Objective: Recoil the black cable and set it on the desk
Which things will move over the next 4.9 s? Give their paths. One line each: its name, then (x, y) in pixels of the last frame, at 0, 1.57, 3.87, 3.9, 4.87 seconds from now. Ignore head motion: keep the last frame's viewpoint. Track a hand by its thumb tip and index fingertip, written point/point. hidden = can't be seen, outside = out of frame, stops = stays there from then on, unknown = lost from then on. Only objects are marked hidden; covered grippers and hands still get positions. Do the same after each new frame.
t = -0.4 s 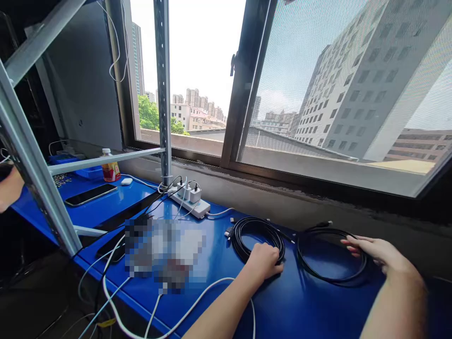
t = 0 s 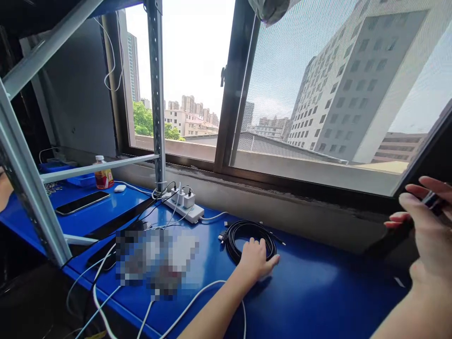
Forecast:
black cable: (413, 218) (267, 216) (290, 215) (290, 215) (281, 220)
left hand: (276, 255)/(265, 250) (278, 158)/(284, 188) (199, 159)/(206, 171) (196, 158)/(205, 169) unknown
right hand: (394, 186)/(408, 176) (267, 203)/(272, 227) unknown

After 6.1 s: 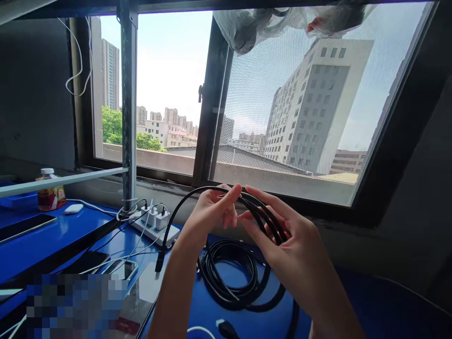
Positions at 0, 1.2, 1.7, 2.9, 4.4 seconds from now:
black cable: (253, 245) (262, 209) (265, 206) (292, 241) (270, 198)
left hand: (247, 186)/(232, 217) (230, 181)/(219, 206) (241, 187)/(224, 210) (248, 181)/(231, 213) (247, 184)/(247, 185)
right hand: (242, 216)/(243, 187) (260, 193)/(280, 173) (276, 185)/(276, 213) (298, 217)/(291, 185) (297, 184)/(301, 176)

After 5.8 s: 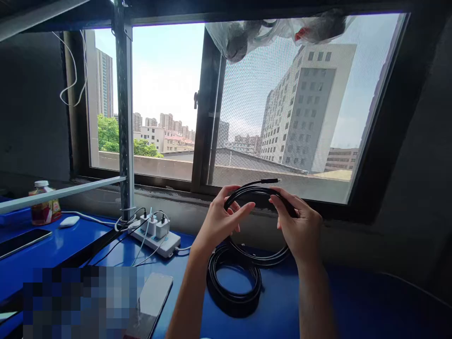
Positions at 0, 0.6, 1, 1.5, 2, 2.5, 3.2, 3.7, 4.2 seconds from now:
black cable: (260, 224) (252, 222) (260, 220) (268, 221) (261, 224) (249, 232) (238, 262) (237, 269) (237, 270)
left hand: (254, 203)/(242, 190) (247, 193)/(243, 202) (252, 193)/(249, 206) (257, 191)/(246, 211) (248, 192)/(238, 209) (246, 200)/(236, 213) (225, 252)/(219, 248) (224, 253)/(215, 249) (251, 240)/(236, 220)
right hand: (271, 194)/(267, 189) (266, 193)/(268, 182) (273, 191)/(277, 195) (279, 191)/(288, 192) (282, 190)/(273, 195) (257, 201)/(261, 194) (249, 242)/(248, 234) (244, 240)/(246, 242) (248, 229)/(249, 227)

